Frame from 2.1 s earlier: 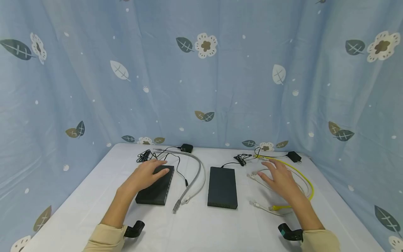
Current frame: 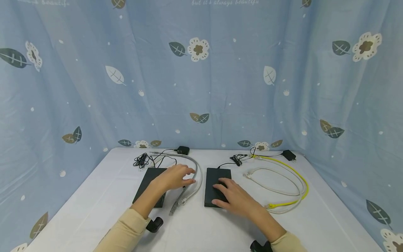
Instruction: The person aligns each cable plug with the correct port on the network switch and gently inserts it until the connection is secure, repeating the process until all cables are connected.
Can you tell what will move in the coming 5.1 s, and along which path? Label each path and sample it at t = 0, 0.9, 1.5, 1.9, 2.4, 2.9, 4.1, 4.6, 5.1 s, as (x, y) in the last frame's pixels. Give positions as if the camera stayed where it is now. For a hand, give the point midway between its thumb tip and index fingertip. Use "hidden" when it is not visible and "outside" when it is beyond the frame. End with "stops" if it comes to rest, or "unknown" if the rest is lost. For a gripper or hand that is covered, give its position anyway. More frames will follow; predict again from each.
black power adapter with cord: (237, 159) (237, 159) (237, 159) (237, 159) (238, 158) (238, 158) (233, 158) (230, 158) (227, 162)
left hand: (193, 180) (200, 177) (206, 172) (214, 167) (219, 166) (220, 167) (210, 162) (209, 166) (211, 170)

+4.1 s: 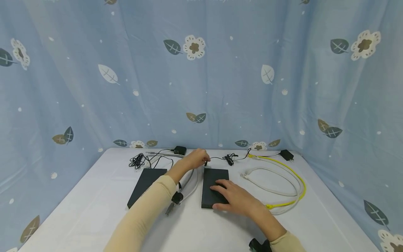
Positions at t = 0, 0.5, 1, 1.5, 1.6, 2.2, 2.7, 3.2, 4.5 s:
black network switch: (215, 188) (219, 187) (219, 187) (219, 188) (219, 188) (219, 187) (222, 186) (223, 185) (222, 181)
black power adapter with cord: (230, 158) (227, 158) (224, 162) (218, 163) (217, 163) (211, 162) stops
left hand: (207, 162) (206, 166) (208, 170) (205, 171) (203, 172) (197, 182) (196, 185) (196, 188) (200, 187)

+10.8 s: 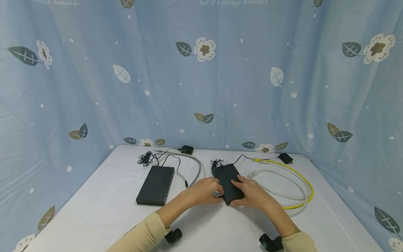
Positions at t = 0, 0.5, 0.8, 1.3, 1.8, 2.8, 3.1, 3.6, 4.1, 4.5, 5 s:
black network switch: (229, 183) (228, 185) (226, 184) (223, 183) (221, 182) (222, 184) (222, 183) (221, 181) (219, 183) stops
left hand: (220, 201) (216, 201) (216, 198) (212, 196) (212, 195) (226, 196) (227, 194) (222, 195) (218, 195) (214, 194) (212, 193)
right hand: (230, 194) (230, 196) (227, 197) (222, 200) (218, 197) (248, 179) (248, 179) (250, 180) (255, 182) (261, 185) (261, 188)

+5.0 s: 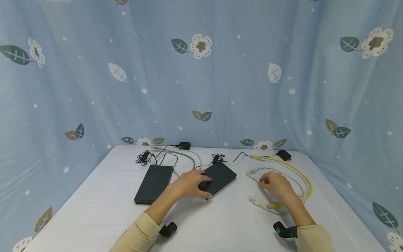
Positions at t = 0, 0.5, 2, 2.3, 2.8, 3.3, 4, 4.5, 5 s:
right hand: (259, 185) (260, 187) (253, 187) (251, 189) (250, 189) (248, 188) (249, 188) (247, 187) (244, 187)

